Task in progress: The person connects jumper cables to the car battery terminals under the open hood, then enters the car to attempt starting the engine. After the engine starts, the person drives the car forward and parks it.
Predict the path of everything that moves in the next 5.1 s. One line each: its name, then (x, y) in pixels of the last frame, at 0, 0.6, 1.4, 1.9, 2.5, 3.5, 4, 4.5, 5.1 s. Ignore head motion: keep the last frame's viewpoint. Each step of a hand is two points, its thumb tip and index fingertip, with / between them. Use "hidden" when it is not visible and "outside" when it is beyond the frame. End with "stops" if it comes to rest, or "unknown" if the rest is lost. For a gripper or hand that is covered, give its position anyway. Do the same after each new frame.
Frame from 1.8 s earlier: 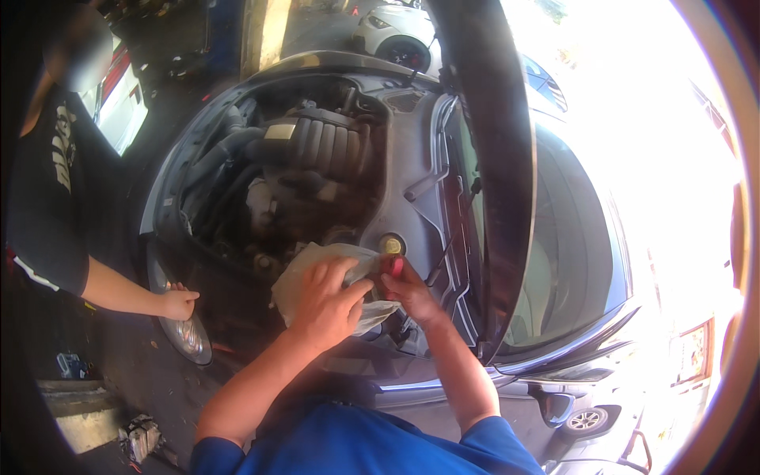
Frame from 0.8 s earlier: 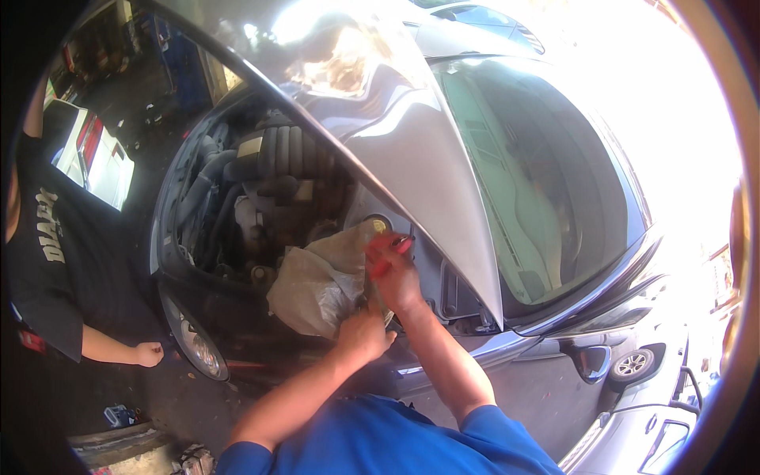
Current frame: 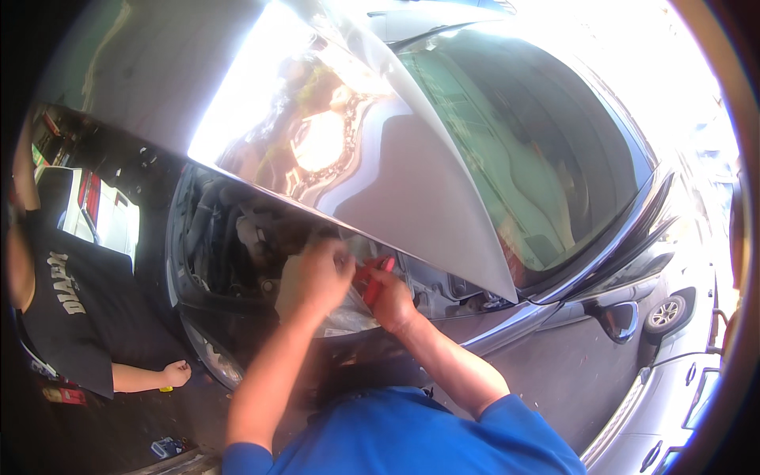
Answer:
grey-white plastic bag: (332, 303) (340, 301) (334, 297) (335, 290) (338, 286) (281, 296) (279, 332) (250, 437) outside
red jumper cable clamp: (375, 279) (376, 288) (356, 272) (355, 274) (353, 277) hidden hidden hidden hidden
left hand: (350, 261)/(345, 256) (379, 214)/(378, 194) (354, 236)/(354, 220) (323, 253)/(327, 244) (320, 285)/(310, 276) (256, 251)/(274, 251) (328, 234)/(331, 237) (266, 347)/(279, 353) outside
right hand: (372, 272)/(365, 264) (375, 280)/(366, 272) (352, 269)/(349, 258) (351, 273)/(353, 260) (382, 313)/(393, 272) (351, 254)/(342, 248) (301, 294)/(293, 274) (298, 406)/(283, 356) (279, 467)/(271, 448)

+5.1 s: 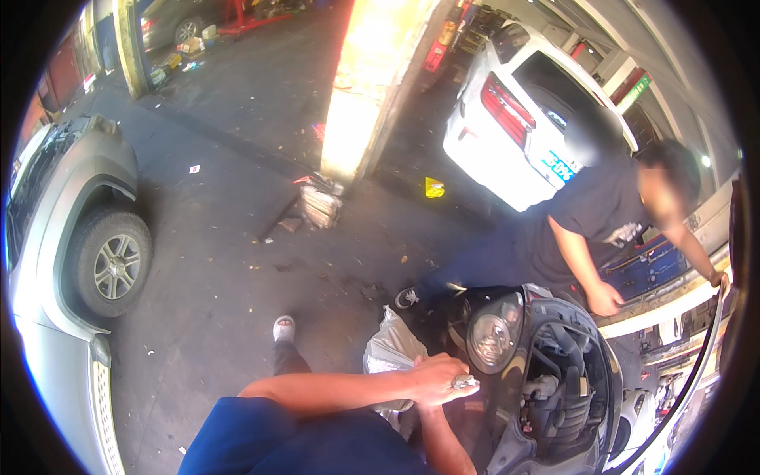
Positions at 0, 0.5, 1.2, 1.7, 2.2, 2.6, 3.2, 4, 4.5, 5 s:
grey-white plastic bag: (394, 360) (327, 287) (312, 237) (311, 239) (311, 241) (311, 236) (314, 223) stops
left hand: (475, 390)/(458, 388) (254, 275)/(248, 270) (276, 289)/(262, 279) (266, 283)/(257, 272) (262, 279)/(256, 269) (259, 278)/(254, 268) (252, 266)/(253, 254) (299, 259)/(296, 251) (292, 453)/(304, 452) outside
right hand: (419, 356)/(429, 351) (341, 269)/(338, 287) (321, 239)/(321, 247) (321, 241)/(321, 248) (310, 254)/(311, 260) (310, 245)/(309, 249) (299, 249)/(305, 259) (260, 335)/(260, 337) (201, 458)/(199, 453) (196, 451)/(197, 445)

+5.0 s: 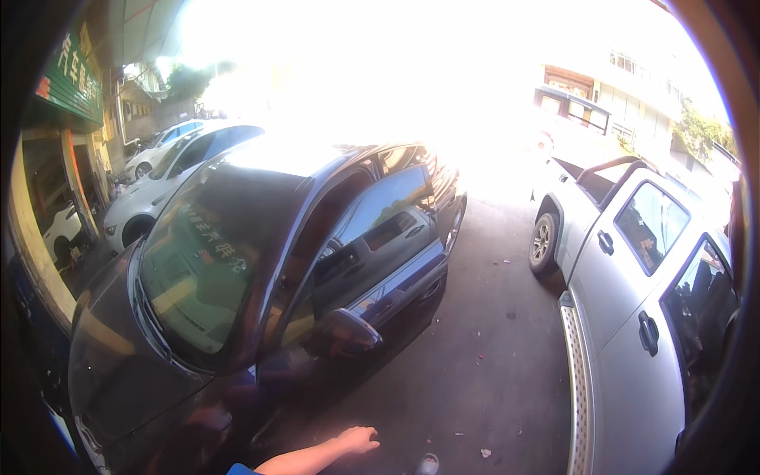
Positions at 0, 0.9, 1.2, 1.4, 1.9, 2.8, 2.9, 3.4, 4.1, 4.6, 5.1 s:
dark car door with tan lining: (362, 303) (377, 265) (351, 272) (343, 262) (384, 276) (465, 318) (463, 324) (444, 363) (421, 405) (355, 427) (364, 419)
left hand: (377, 444)/(374, 434) (430, 174)/(420, 166) (418, 174)/(404, 173) (412, 170)/(408, 174) (423, 173)/(424, 176) (601, 269)/(606, 278) unknown
right hand: outside (519, 372)/(517, 377) (529, 348)/(529, 351) (544, 295)/(544, 297) (487, 270)/(487, 273) (435, 288)/(431, 292) (431, 292)/(427, 296) (360, 297)/(358, 300) (293, 282)/(291, 280) (247, 269)/(242, 268) (233, 272)/(228, 276)

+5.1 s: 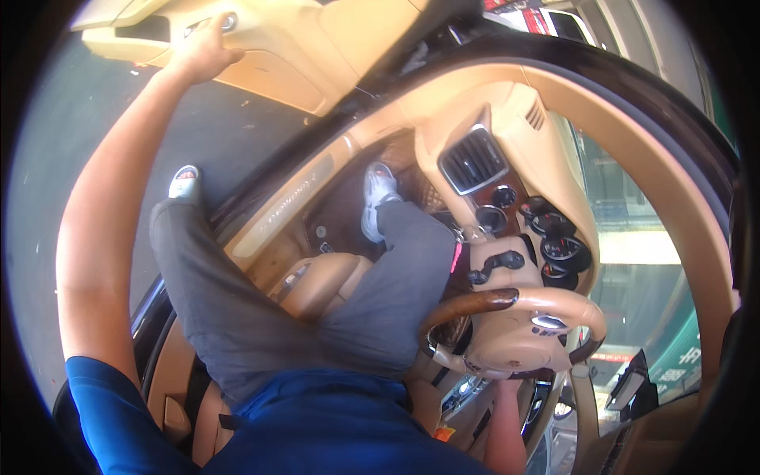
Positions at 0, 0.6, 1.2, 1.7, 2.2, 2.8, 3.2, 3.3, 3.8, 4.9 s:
dark car door with tan lining: (255, 42) (238, 52) (208, 59) (211, 88) (193, 61) (179, 70) (192, 74) (217, 69) (175, 42) (218, 142)
left hand: (234, 47)/(222, 11) (194, 13)/outside (165, 11)/outside (174, 64)/(164, 47) (189, 95)/(174, 80) (198, 110)/(182, 91) (185, 110)/(178, 93) (179, 102)/(174, 89) (149, 79)/(148, 52) (267, 215)/(243, 174)
right hand: (499, 357)/(498, 349) (533, 362)/(525, 347) (537, 367)/(529, 351) (547, 346)/(535, 353) (398, 390)/(398, 387) (418, 385)/(416, 380) (384, 403)/(381, 393) (367, 409)/(361, 397) (393, 412)/(398, 388) (504, 344)/(499, 340)

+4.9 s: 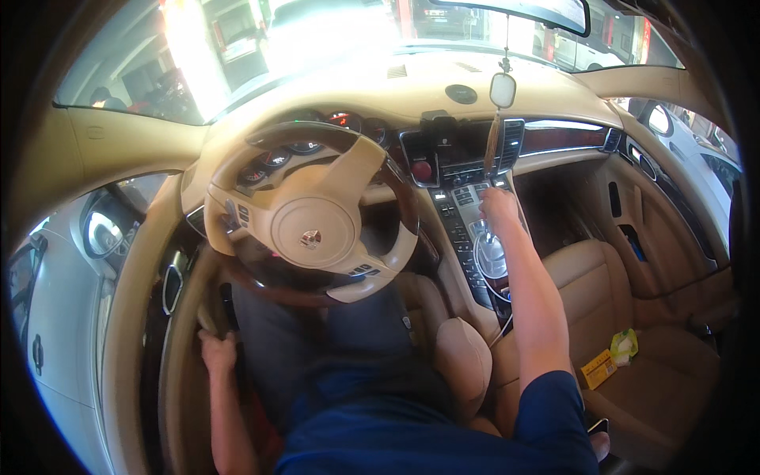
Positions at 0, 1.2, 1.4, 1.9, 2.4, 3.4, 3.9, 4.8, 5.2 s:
dark car door with tan lining: (166, 327) (145, 295) stops
tan and wood steering wheel: (312, 226) (315, 224) (313, 225) (315, 224) (320, 225) (331, 222) (310, 224) stops
left hand: (229, 334)/(207, 330) (226, 234)/(237, 238) (229, 237)/(239, 243) (234, 248)/(244, 248) (250, 265)/(260, 263) (256, 265)/(264, 263) (212, 226)/(227, 224) (433, 193)/(404, 170) (387, 168)/(382, 153)
right hand: (483, 193)/(478, 196) (524, 214)/(517, 224) (525, 245)/(517, 249) (429, 283)/(426, 287) (429, 270)/(425, 272) (410, 203)/(419, 203) (388, 237)/(395, 238) (370, 300)/(377, 306) (435, 265)/(439, 262)

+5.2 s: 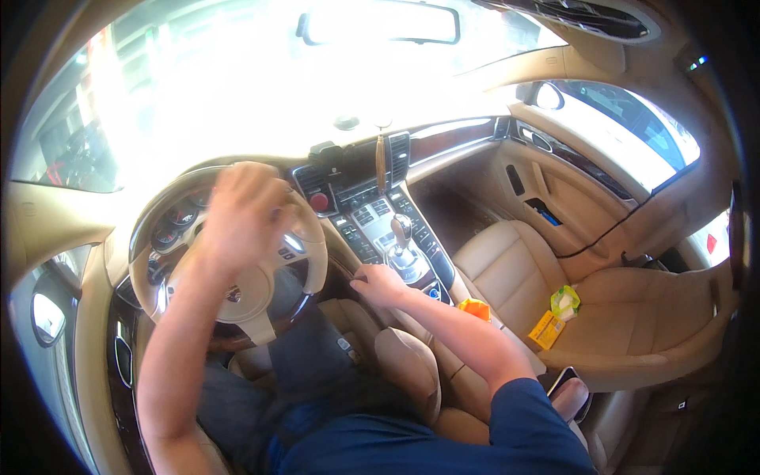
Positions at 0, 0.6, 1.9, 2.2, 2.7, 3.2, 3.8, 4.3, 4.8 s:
left hand: (284, 207)/(277, 194) (157, 231)/(148, 222) (152, 232)/(140, 222) (152, 232)/(140, 223) (153, 233)/(141, 227) (154, 234)/(144, 227) (153, 237)/(147, 234) stops
right hand: (352, 286)/(357, 282) (347, 280)/(351, 274) (352, 270)/(343, 234) stops

